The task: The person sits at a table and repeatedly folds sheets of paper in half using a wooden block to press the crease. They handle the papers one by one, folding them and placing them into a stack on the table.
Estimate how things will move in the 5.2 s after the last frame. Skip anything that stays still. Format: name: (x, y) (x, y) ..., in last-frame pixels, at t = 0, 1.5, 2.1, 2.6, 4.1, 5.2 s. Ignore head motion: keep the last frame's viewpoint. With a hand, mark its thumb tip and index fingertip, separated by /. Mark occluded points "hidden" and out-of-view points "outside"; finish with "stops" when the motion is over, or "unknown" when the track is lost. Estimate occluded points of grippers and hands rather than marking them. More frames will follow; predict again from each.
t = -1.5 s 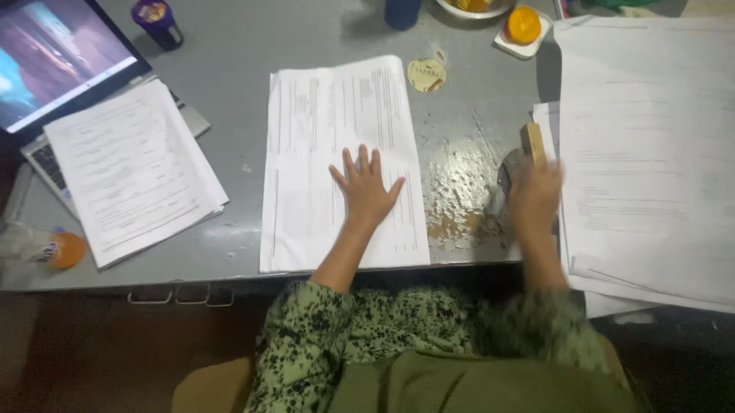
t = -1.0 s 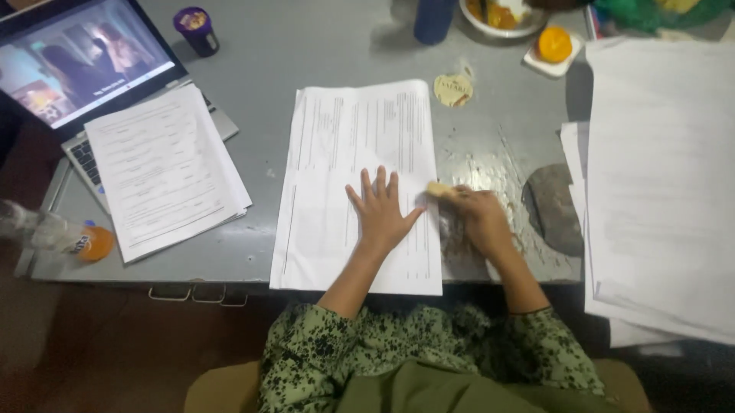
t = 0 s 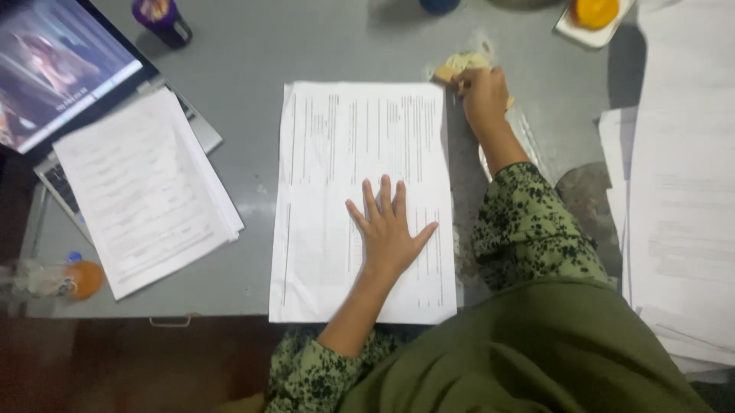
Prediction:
white printed paper sheets: (363, 201) (346, 190) (354, 191) (363, 198) (411, 199) (413, 185)
wooden block: (465, 84) (448, 86) (449, 143) (478, 285) (601, 216) (601, 216)
left hand: (437, 225)/(399, 180) (431, 198)/(396, 163) (426, 193)/(400, 160) (422, 191)/(398, 161) (357, 112)/(319, 88) (321, 12)/outside
right hand: (456, 79)/(453, 84) (447, 100)/(443, 87) (442, 154)/(437, 143) (479, 314)/(459, 293) (454, 191)/(459, 165) (406, 138)/(397, 127)

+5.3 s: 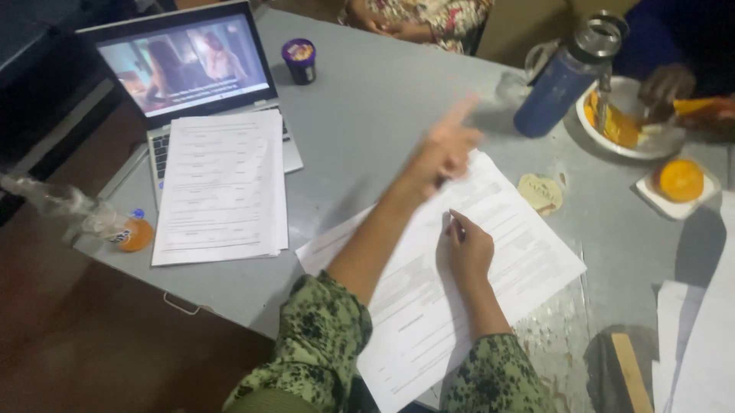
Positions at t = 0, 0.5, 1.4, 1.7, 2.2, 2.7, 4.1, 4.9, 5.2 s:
white printed paper sheets: (442, 275) (442, 276) (432, 280) (435, 275) (439, 277) (461, 291) (403, 307) stops
left hand: (472, 138)/(470, 97) (427, 268)/(419, 234) (431, 276)/(419, 239) (436, 278)/(426, 240) (435, 279)/(425, 241) (425, 272)/(433, 265) (364, 314)/(359, 286) (348, 304)/(351, 277) (350, 303)/(353, 273)
right hand: (454, 227)/(452, 213) (452, 227)/(448, 216) (543, 276)/(587, 274) (537, 288)/(586, 287) (557, 287)/(631, 286) (547, 335)/(558, 333) (408, 374)/(392, 345) (391, 401)/(386, 365) (384, 411)/(386, 364)

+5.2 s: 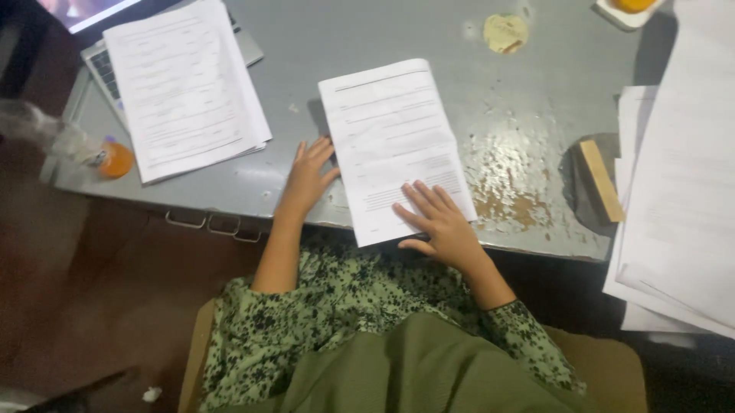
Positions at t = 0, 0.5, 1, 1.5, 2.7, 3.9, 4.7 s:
white printed paper sheets: (395, 151) (397, 151) (406, 138) (406, 143) (410, 136) (404, 144) (404, 148)
wooden block: (601, 181) (601, 181) (601, 181) (601, 181) (601, 181) (491, 175) (514, 115)
left hand: (345, 171)/(342, 143) (358, 235)/(361, 245) (347, 191)/(346, 197) (415, 177)/(435, 164) (411, 183)/(429, 174) (414, 204)/(423, 171) (431, 210)/(428, 170)
right hand: (397, 246)/(390, 209) (403, 232)/(393, 210) (393, 210)/(385, 189) (387, 217)/(386, 196) (431, 220)/(459, 151) (461, 163)/(449, 158) (497, 111)/(494, 99)

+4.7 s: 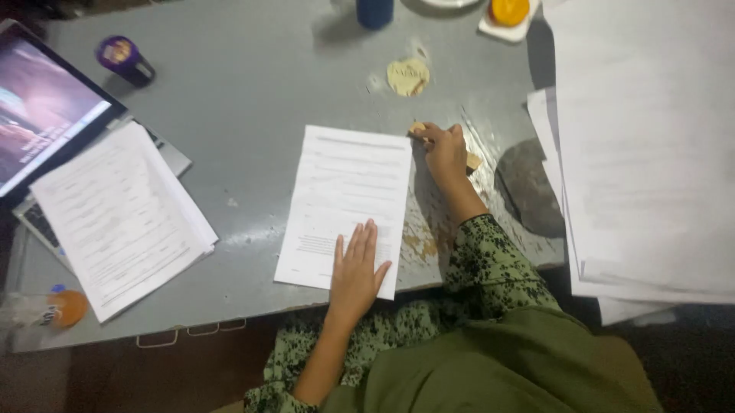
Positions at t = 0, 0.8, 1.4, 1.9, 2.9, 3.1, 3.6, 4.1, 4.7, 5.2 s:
white printed paper sheets: (348, 211) (345, 222) (346, 223) (349, 220) (346, 214) (348, 218) (342, 219) (357, 207) (353, 215) (352, 192)
wooden block: (443, 146) (325, 218) (317, 188) (366, 205) (330, 224) (311, 235) (326, 128) (365, 171) (373, 164) (355, 180)
left hand: (392, 262)/(376, 225) (373, 277)/(322, 247) (375, 281)/(321, 248) (375, 279)/(327, 247) (372, 276)/(322, 245) (367, 285)/(319, 245) (379, 280)/(316, 245) (382, 278)/(322, 243) (335, 279)/(302, 246) (326, 246)/(304, 217)
right hand: (428, 143)/(421, 134) (327, 226)/(314, 209) (319, 190)/(313, 183) (363, 212)/(356, 205) (331, 234)/(324, 219) (319, 247)/(301, 228) (331, 137)/(320, 122) (373, 181)/(358, 174) (363, 158)/(372, 150) (356, 183)/(356, 162)

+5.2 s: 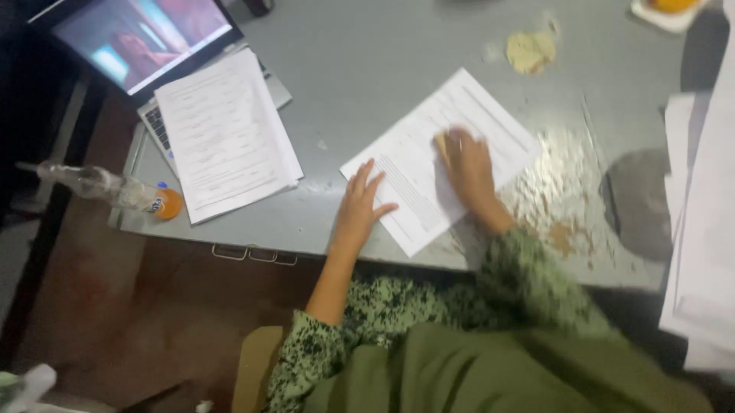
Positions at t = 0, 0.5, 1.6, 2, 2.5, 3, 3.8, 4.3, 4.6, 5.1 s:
white printed paper sheets: (436, 161) (433, 166) (428, 174) (429, 166) (429, 176) (440, 190) stops
wooden block: (446, 149) (422, 205) (437, 121) (446, 155) (562, 116) (524, 212) (508, 129) (506, 147) (504, 97) (511, 215)
left hand: (397, 207)/(382, 174) (434, 269)/(431, 249) (418, 266)/(427, 245) (425, 273)/(423, 246) (429, 271)/(424, 251) (491, 237)/(494, 206) (498, 216)/(489, 181) (500, 216)/(489, 179) (500, 218)/(488, 182) (486, 211)/(480, 178)
right hand: (442, 152)/(449, 131) (395, 219)/(390, 217) (426, 120)/(427, 120) (444, 145)/(441, 162) (552, 122)/(564, 105) (516, 226)/(513, 211) (500, 142)/(495, 125) (496, 161)/(491, 147) (499, 106)/(495, 92) (507, 226)/(494, 212)

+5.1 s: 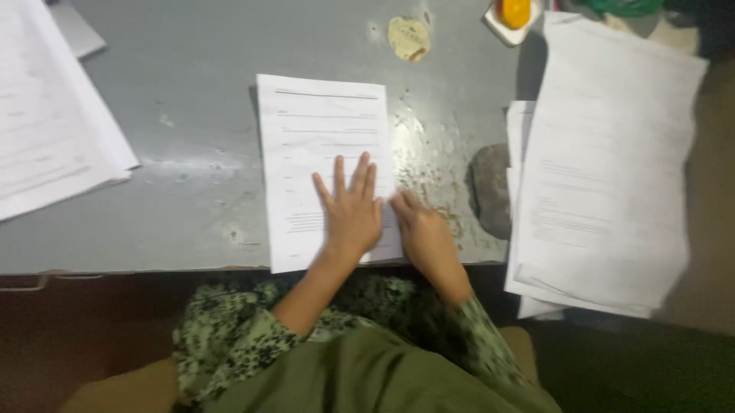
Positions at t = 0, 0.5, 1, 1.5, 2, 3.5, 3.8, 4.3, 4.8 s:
white printed paper sheets: (328, 172) (330, 172) (329, 239) (283, 225) (293, 192) (330, 172) stops
wooden block: (401, 203) (461, 219) (465, 199) stops
left hand: (380, 200)/(373, 165) (391, 218)/(389, 191) (291, 294)/(337, 264) (216, 201)/(191, 177) (212, 157)/(209, 140) (324, 276)/(317, 245) (325, 275)/(316, 252) (325, 261)/(315, 260) (311, 248)/(303, 248)
right hand: (400, 216)/(387, 201) (457, 223)/(459, 236) (442, 194)/(460, 154) (377, 236)/(378, 217) (394, 229)/(397, 235) (383, 258)/(392, 226) (388, 256)/(398, 227) (385, 236)/(407, 212) (384, 242)/(403, 214)

